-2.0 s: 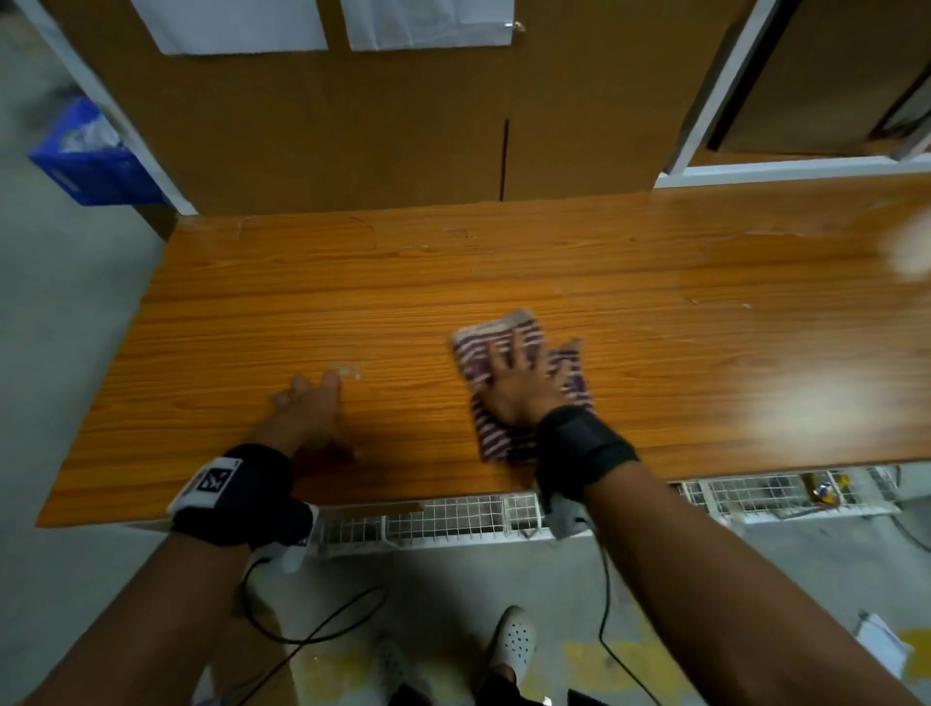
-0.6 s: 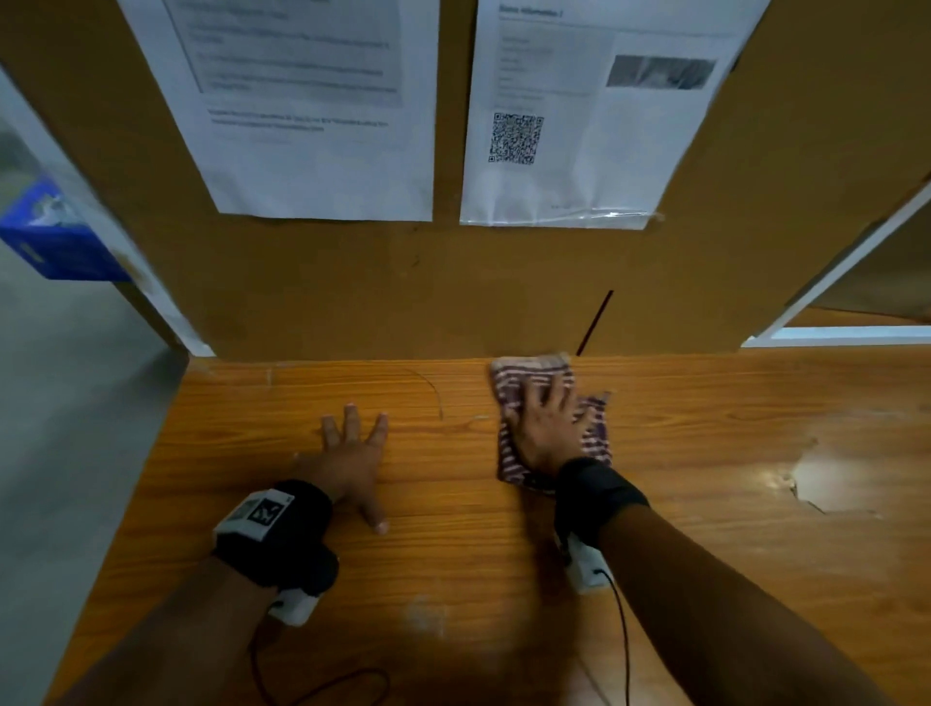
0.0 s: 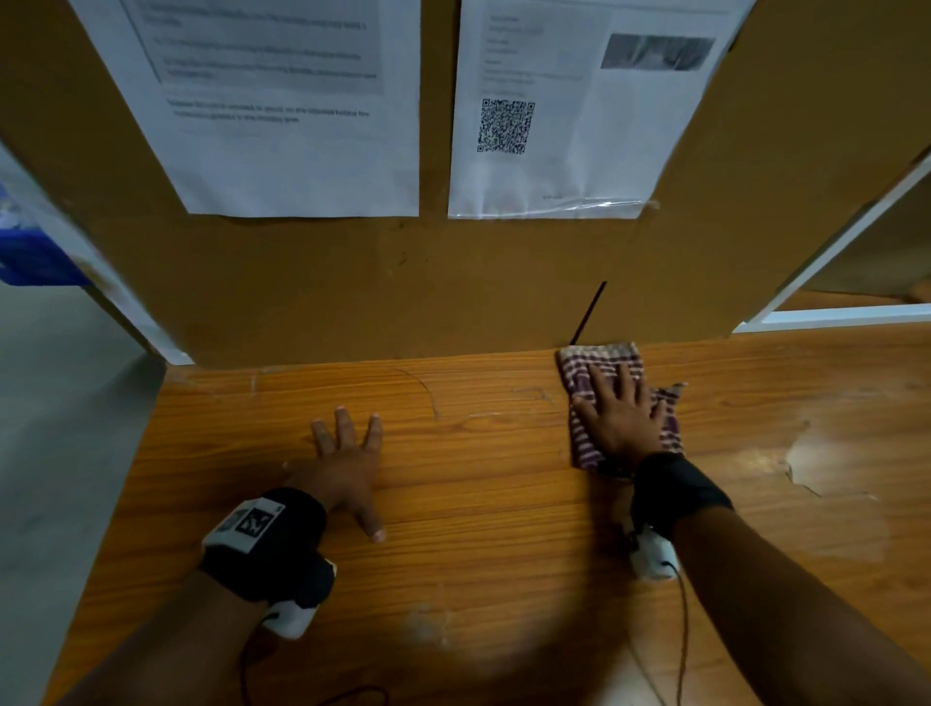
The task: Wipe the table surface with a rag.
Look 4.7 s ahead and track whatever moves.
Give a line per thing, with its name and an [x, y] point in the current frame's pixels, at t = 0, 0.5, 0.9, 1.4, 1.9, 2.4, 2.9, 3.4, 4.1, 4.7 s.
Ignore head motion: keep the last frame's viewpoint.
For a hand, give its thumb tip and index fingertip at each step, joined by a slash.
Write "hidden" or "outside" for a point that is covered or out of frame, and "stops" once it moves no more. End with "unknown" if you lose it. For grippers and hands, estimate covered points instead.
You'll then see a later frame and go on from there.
maroon and white checked rag: [618, 409] [613, 448] [576, 553] [773, 617] outside outside [854, 685] [908, 626] [814, 530] [773, 475]
left hand: [381, 544]/[373, 418] [394, 585]/[383, 455] outside/[428, 558] outside/[447, 652] outside/[491, 677] outside/[560, 645] outside/[610, 609] [635, 669]/[609, 579] [593, 536]/[572, 478] [572, 496]/[542, 409]
right hand: [577, 398]/[595, 369] [573, 447]/[579, 405] [528, 564]/[526, 502] [720, 611]/[725, 548] outside/[726, 665] outside/[678, 693] [798, 666]/[805, 600] [855, 611]/[857, 555] [766, 520]/[771, 471] [727, 464]/[736, 424]

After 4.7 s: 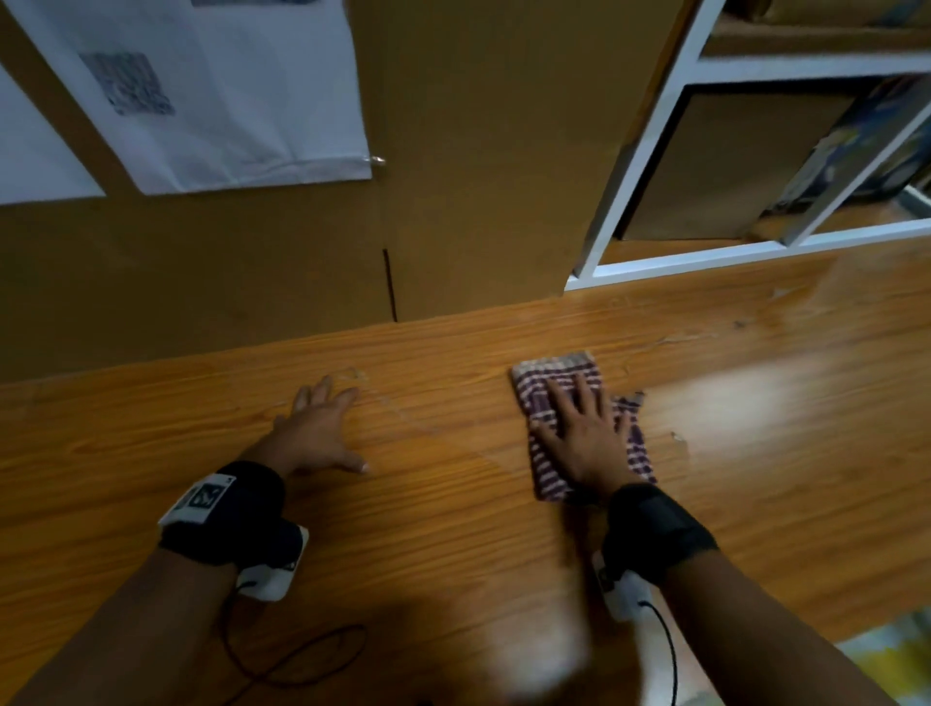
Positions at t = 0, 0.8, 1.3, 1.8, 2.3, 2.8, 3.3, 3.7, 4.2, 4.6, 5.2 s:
maroon and white checked rag: [579, 426] [573, 347] [469, 371] [555, 406] [713, 463] [659, 602] [795, 582] [887, 580] [703, 540] [781, 437] [713, 363]
left hand: [371, 472]/[355, 388] [350, 449]/[343, 350] [353, 448]/[344, 348] [373, 465]/[359, 366] [448, 587]/[426, 459] [549, 670]/[481, 520] [661, 672]/[596, 528] [652, 641]/[602, 520] [614, 523]/[571, 451] [593, 492]/[556, 410] [578, 427]/[527, 345]
right hand: [533, 422]/[550, 380] [531, 336]/[551, 311] [432, 374]/[438, 335] [510, 396]/[532, 361] [664, 455]/[681, 410] [615, 619]/[604, 544] [742, 569]/[748, 507] [832, 562]/[837, 507] [664, 553]/[654, 487] [731, 427]/[744, 388] [670, 356]/[684, 324]

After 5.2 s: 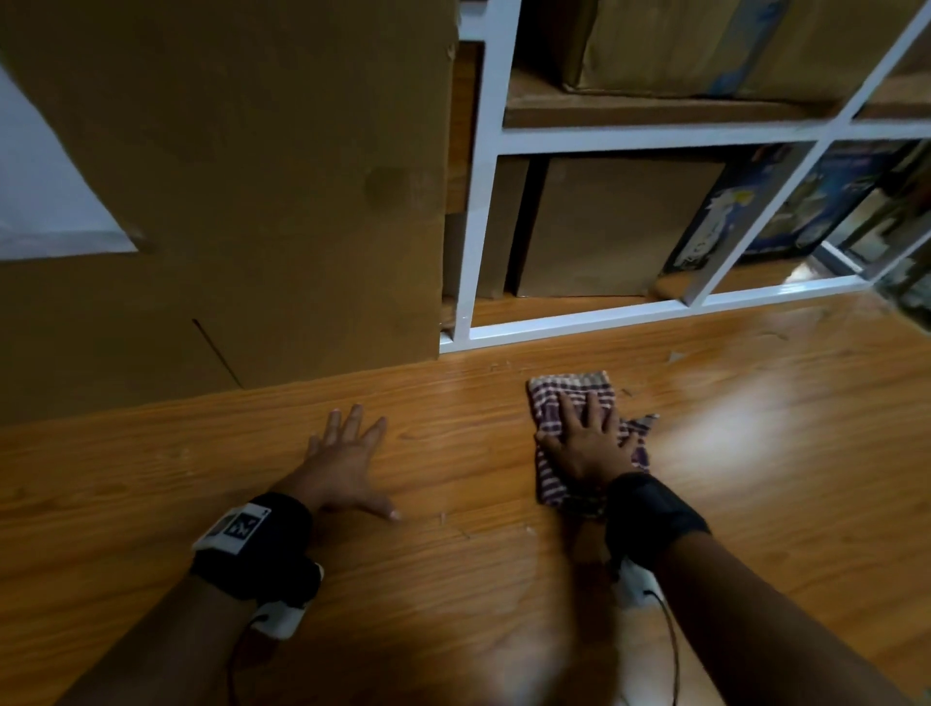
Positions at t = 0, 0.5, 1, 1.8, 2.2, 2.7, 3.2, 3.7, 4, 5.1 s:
maroon and white checked rag: [586, 440] [523, 406] [479, 413] [574, 509] [666, 581] [789, 653] outside [707, 550] [635, 523] [581, 378]
left hand: [406, 523]/[384, 417] [403, 491]/[381, 392] [405, 495]/[387, 386] [420, 549]/[401, 476] [470, 665]/[432, 580] outside/[458, 659] outside/[500, 602] [518, 598]/[490, 493] [492, 534]/[477, 436] [497, 477]/[458, 369]
right hand: [538, 431]/[562, 394] [483, 410]/[492, 368] [437, 416]/[448, 375] [530, 516]/[535, 458] [611, 578]/[623, 515] [730, 646]/[737, 574] outside/[632, 632] [654, 540]/[673, 488] [593, 532]/[590, 470] [542, 364]/[557, 334]

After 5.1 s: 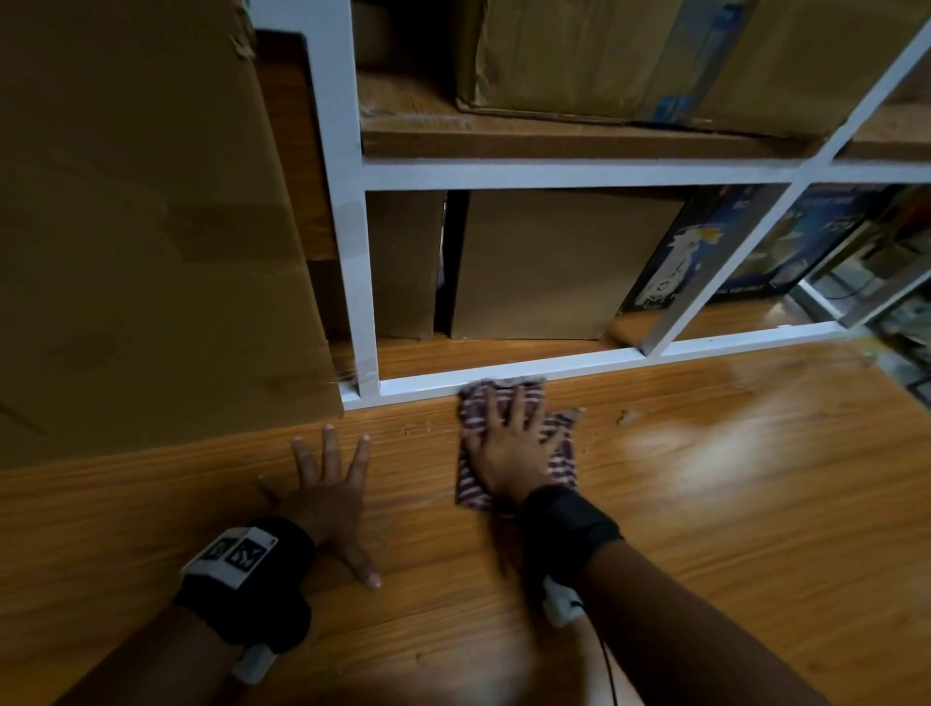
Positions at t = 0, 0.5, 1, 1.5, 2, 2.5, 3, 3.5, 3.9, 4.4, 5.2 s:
maroon and white checked rag: [512, 444] [641, 440] [562, 519] [609, 687] outside outside outside [697, 645] [629, 534] [592, 433] [624, 477]
left hand: [381, 590]/[360, 434] [380, 593]/[364, 435] [389, 587]/[365, 442] outside/[454, 565] outside outside outside/[538, 699] [502, 639]/[494, 524] [512, 577]/[488, 457] [498, 549]/[479, 415] [500, 547]/[486, 409]
right hand: [465, 428]/[489, 388] [591, 424]/[623, 395] [521, 538]/[518, 470] outside/[553, 618] outside outside outside/[851, 668] [652, 663]/[644, 571] [580, 542]/[583, 478] [548, 427]/[558, 385] [587, 488]/[581, 432]

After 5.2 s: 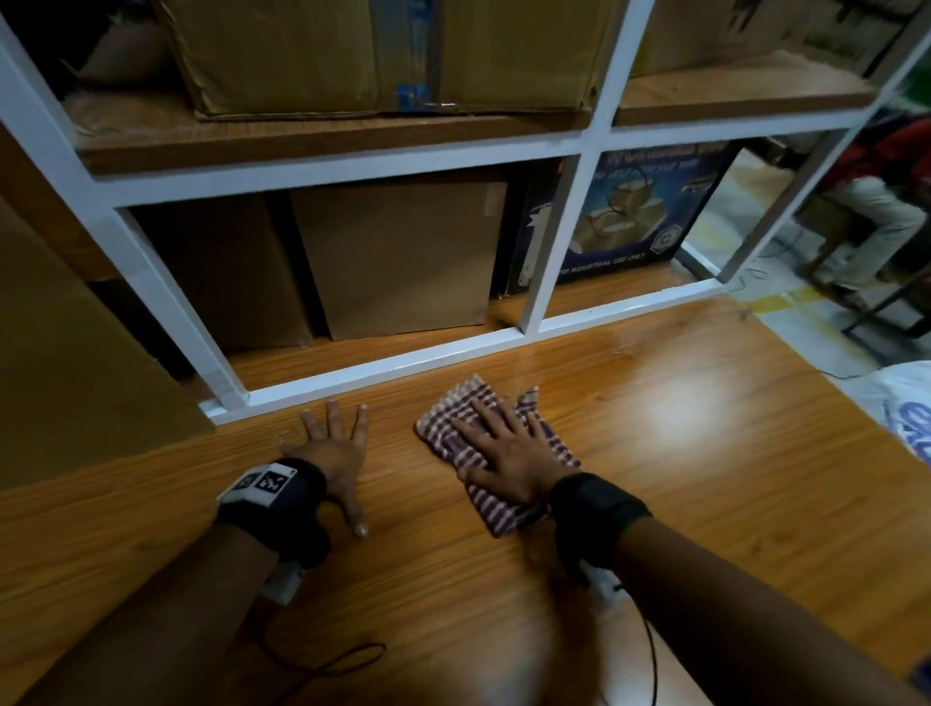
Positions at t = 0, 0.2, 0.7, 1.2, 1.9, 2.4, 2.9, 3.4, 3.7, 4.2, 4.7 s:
maroon and white checked rag: [496, 453] [611, 455] [659, 563] outside outside [725, 632] [721, 487] [640, 416] [589, 382] [655, 360] [713, 412]
left hand: [366, 537]/[359, 406] [386, 547]/[385, 439] [456, 691]/[425, 540] outside/[473, 663] outside/[506, 663] [578, 696]/[516, 568] [560, 605]/[514, 472] [527, 507]/[488, 400] [522, 498]/[486, 385] [524, 495]/[487, 383] [534, 498]/[488, 386]
right hand: [459, 468]/[456, 416] [567, 455]/[581, 410] [612, 575]/[611, 506] outside/[595, 694] outside [671, 639]/[671, 559] [670, 483]/[682, 436] [601, 421]/[604, 378] [549, 381]/[555, 347] [614, 354]/[628, 324] [671, 410]/[678, 373]

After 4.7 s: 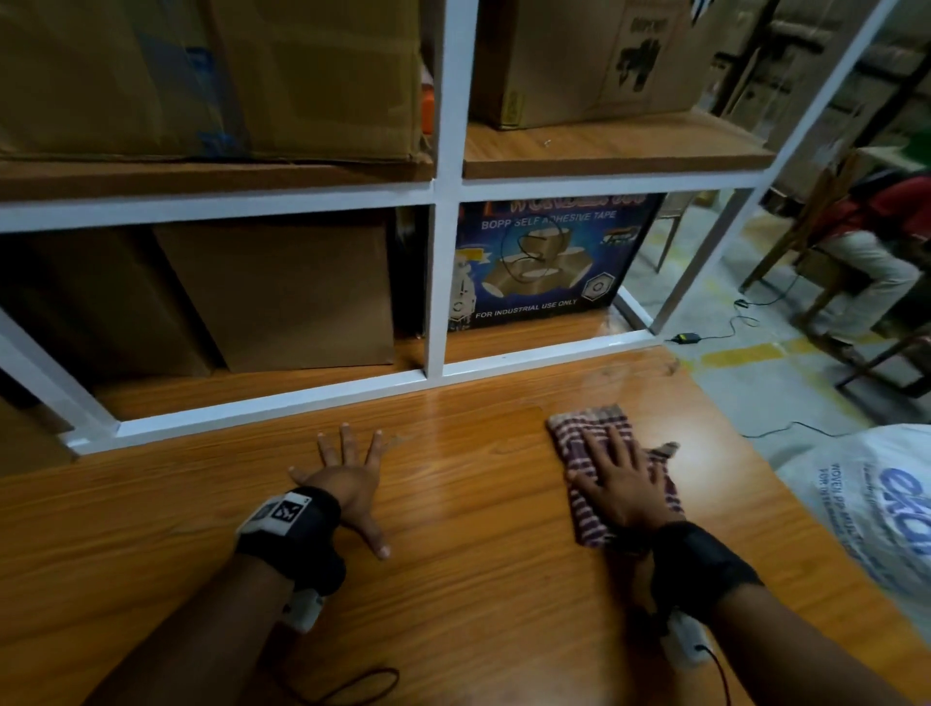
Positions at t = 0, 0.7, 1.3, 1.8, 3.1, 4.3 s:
maroon and white checked rag: [614, 476] [696, 562] [788, 675] outside [659, 553] [543, 422]
left hand: [391, 560]/[376, 432] outside/[453, 569] outside/[493, 652] outside/[527, 625] [507, 572]/[464, 472] [475, 525]/[435, 413]
right hand: [569, 471]/[585, 431] [645, 561]/[655, 504] [733, 676]/[727, 596] outside/[721, 647] [616, 563]/[615, 500] [514, 431]/[504, 392]

